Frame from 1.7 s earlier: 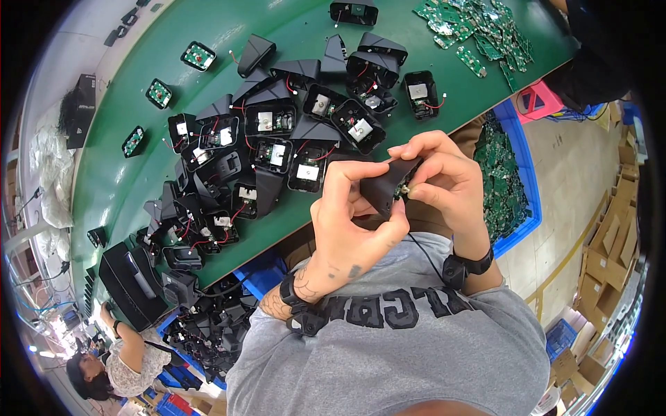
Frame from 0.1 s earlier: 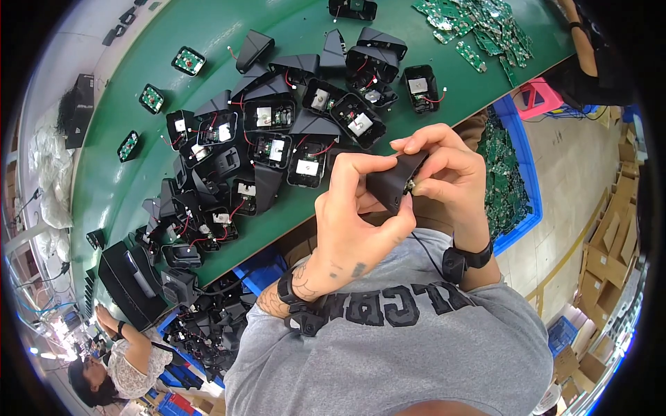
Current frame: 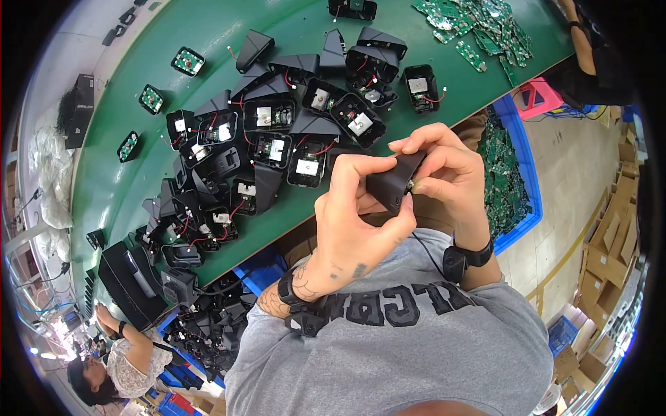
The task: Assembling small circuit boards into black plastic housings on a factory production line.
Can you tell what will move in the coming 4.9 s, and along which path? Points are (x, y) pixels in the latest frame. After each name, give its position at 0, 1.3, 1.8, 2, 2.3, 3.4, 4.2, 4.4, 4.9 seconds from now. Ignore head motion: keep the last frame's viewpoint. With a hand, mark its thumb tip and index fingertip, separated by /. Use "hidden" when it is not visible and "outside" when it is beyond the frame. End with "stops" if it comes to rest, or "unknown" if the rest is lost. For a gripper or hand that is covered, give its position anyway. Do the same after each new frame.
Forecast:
black plastic housing: (393, 181) (390, 200) (376, 166) (374, 153) (378, 158) outside stops
green circuit board: (410, 186) (393, 198) (384, 165) (377, 152) (379, 162) outside stops
black plastic housing: (353, 8) (353, 8) (353, 8) (353, 8) (353, 8) outside (393, 138) (399, 148) (401, 149)
green circuit board: (471, 57) (471, 57) (471, 57) (471, 57) (471, 57) (495, 87) (458, 187) (444, 174) (434, 163)
left hand: (404, 202)/(384, 162) (382, 187)/(396, 181) (387, 182)/(364, 147) (376, 165)/(351, 132) (375, 175)/(351, 126) outside (378, 140)/(373, 99) (386, 149)/(379, 107) (392, 153)/(385, 111)
right hand: (410, 190)/(418, 184) (422, 229)/(407, 222) (404, 174)/(409, 163) (402, 174)/(394, 157) (421, 202)/(405, 179) (485, 84)/(496, 68) (469, 163)/(471, 150) (460, 150)/(463, 137) (446, 140)/(451, 127)

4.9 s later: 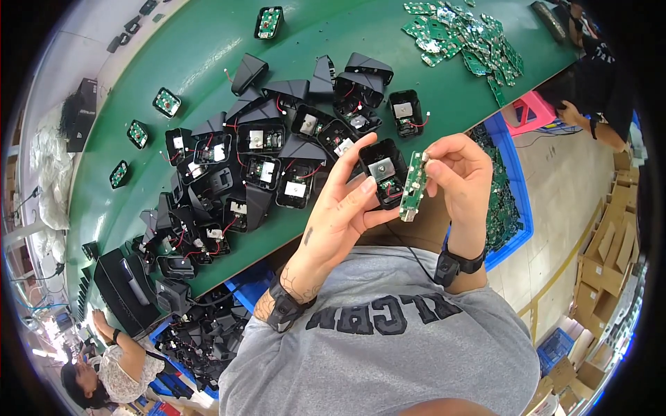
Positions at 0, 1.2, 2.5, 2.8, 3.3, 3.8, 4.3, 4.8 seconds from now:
black plastic housing: (384, 173) (386, 173) (385, 181) (394, 184) (398, 185) (400, 194) (369, 159) (370, 158)
green circuit board: (414, 186) (420, 200) (396, 196) (398, 190) (398, 186) (407, 192) (374, 160) (372, 160)
left hand: (373, 177)/(369, 136) (375, 180)/(370, 138) (378, 193)/(375, 147) (391, 198)/(380, 145) (401, 210)/(386, 152) (402, 207)/(401, 165) (381, 184)/(360, 130) (377, 180)/(358, 129)
right hand: (427, 164)/(432, 151) (427, 172)/(431, 161) (410, 176)/(406, 165) (415, 172)/(413, 163) (403, 183)/(401, 149) (399, 197)/(403, 162) (372, 206)/(375, 191) (386, 175)/(380, 162)

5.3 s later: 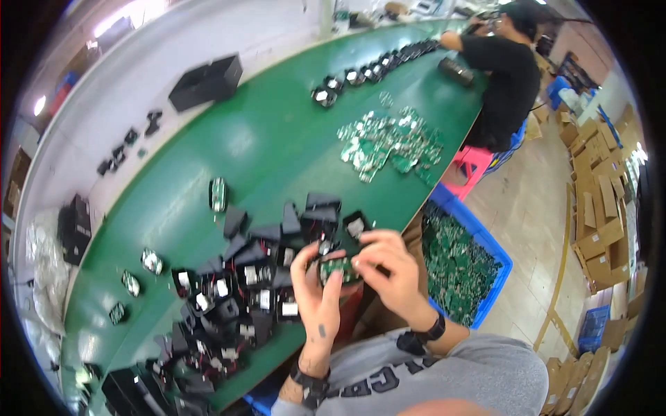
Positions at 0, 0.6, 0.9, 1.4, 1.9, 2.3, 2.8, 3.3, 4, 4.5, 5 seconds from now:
black plastic housing: (339, 267) (339, 271) (345, 271) (346, 273) (346, 282) (358, 273) (345, 259) (340, 254) (338, 244) (362, 252) (339, 253)
green circuit board: (338, 270) (342, 271) (354, 274) (351, 276) (346, 281) (359, 274) (348, 262) (341, 256) (338, 244) (362, 253) (338, 254)
left hand: (340, 274)/(319, 249) (352, 275)/(338, 247) (358, 277)/(346, 249) (355, 281)/(342, 251) (339, 284)/(345, 260) (345, 280)/(337, 252) (333, 269)/(317, 238) (321, 266)/(301, 234) (320, 257)/(307, 232) (338, 267)/(318, 237) (316, 271)/(302, 237)
right hand: (361, 267)/(362, 264) (364, 270)/(371, 267) (368, 271)/(375, 269) (363, 278)/(366, 269) (369, 295)/(361, 293) (363, 275)/(368, 266) (356, 280)/(349, 263) (359, 284)/(340, 265) (353, 273)/(337, 247) (347, 280)/(343, 253) (351, 267)/(350, 235)

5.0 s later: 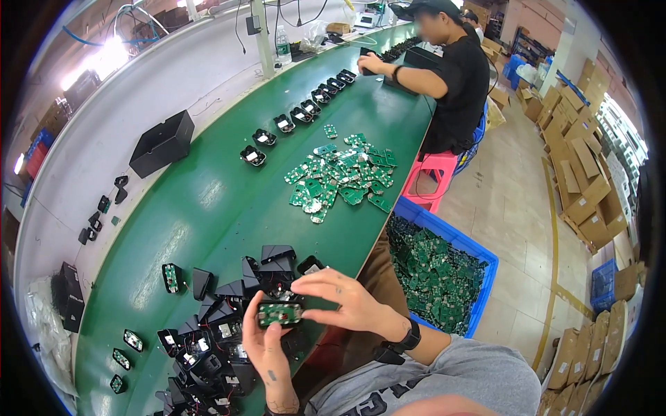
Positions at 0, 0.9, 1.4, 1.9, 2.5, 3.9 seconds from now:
black plastic housing: (280, 313) (171, 271) (180, 261) (173, 268) stops
green circuit board: (279, 314) (169, 271) (181, 262) (171, 268) stops
black plastic housing: (311, 267) (311, 267) (311, 267) (312, 260) (323, 357) (278, 345)
green circuit board: (318, 214) (318, 214) (318, 214) (318, 214) (318, 214) (313, 251)
left hand: (277, 324)/(259, 295) (168, 271)/(163, 252) (186, 244)/(181, 235) (310, 258)/(305, 246) (319, 351)/(317, 326) (262, 354)/(260, 319)
right hand: (308, 315)/(298, 289) (300, 268)/(294, 230) (341, 224)/(335, 215) (339, 229)/(334, 219) (303, 220)/(302, 205) (314, 241)/(313, 231)

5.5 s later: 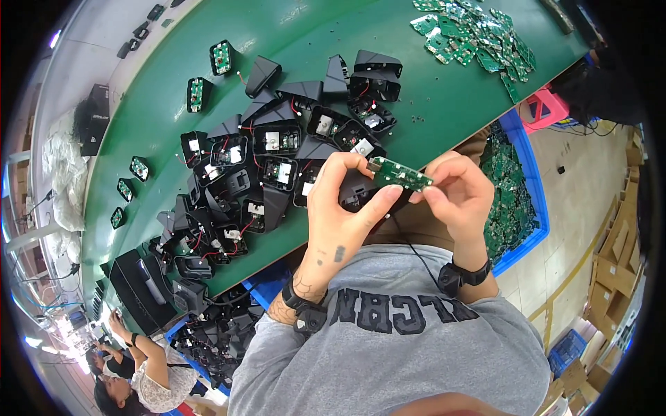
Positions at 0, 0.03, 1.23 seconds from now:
green circuit board: (400, 175) (398, 176) (427, 159)
left hand: (385, 189)/(365, 175) (389, 188)/(366, 173) (358, 181)/(356, 152)
right hand: (427, 184)/(433, 173) (425, 189)/(433, 177) (450, 172)/(448, 160)

